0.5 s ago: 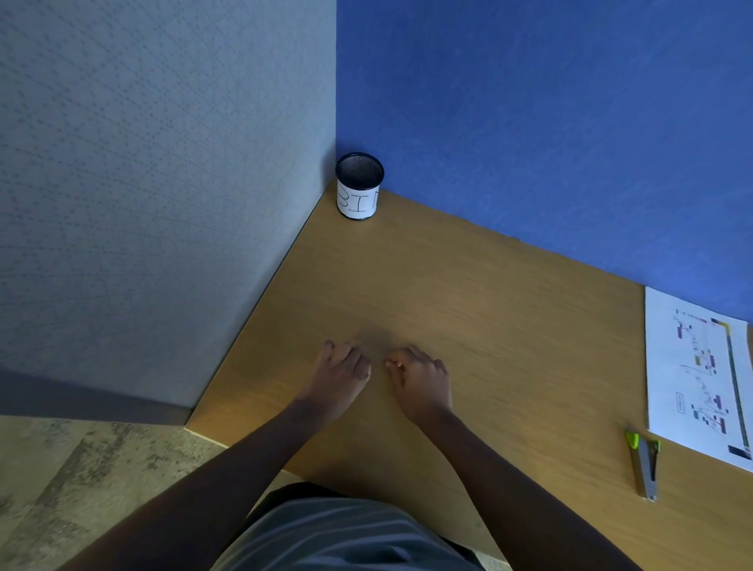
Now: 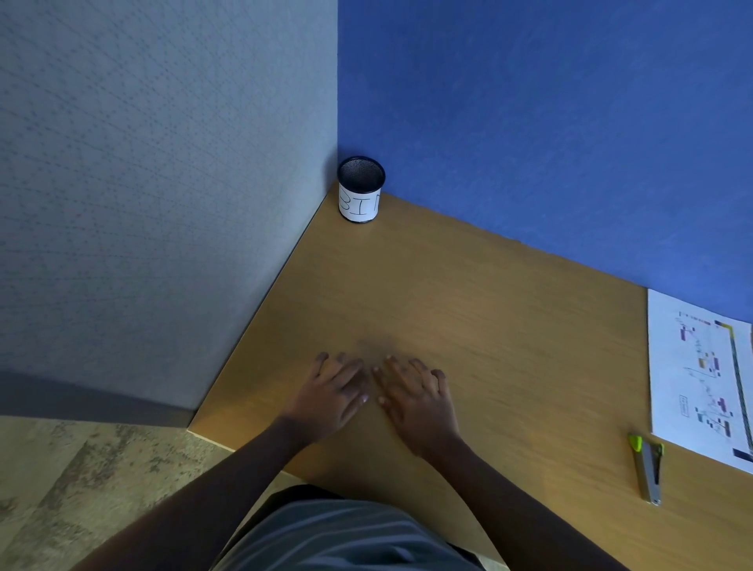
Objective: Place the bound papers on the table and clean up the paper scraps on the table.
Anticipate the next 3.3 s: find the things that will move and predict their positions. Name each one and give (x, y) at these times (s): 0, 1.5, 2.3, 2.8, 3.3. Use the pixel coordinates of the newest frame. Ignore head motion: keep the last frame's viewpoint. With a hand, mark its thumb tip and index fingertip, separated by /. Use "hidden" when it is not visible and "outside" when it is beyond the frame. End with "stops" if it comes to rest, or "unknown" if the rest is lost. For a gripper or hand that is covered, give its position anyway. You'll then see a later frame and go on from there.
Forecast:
tiny paper scraps: hidden hidden hidden (378, 328) (378, 174)
left hand: (365, 396)/(360, 379) (339, 352)/(341, 337) (321, 349)/(314, 318) stops
right hand: (383, 398)/(382, 373) (379, 373)/(381, 363) (358, 360)/(364, 364) (365, 324)/(369, 329) (381, 169)/(380, 180)

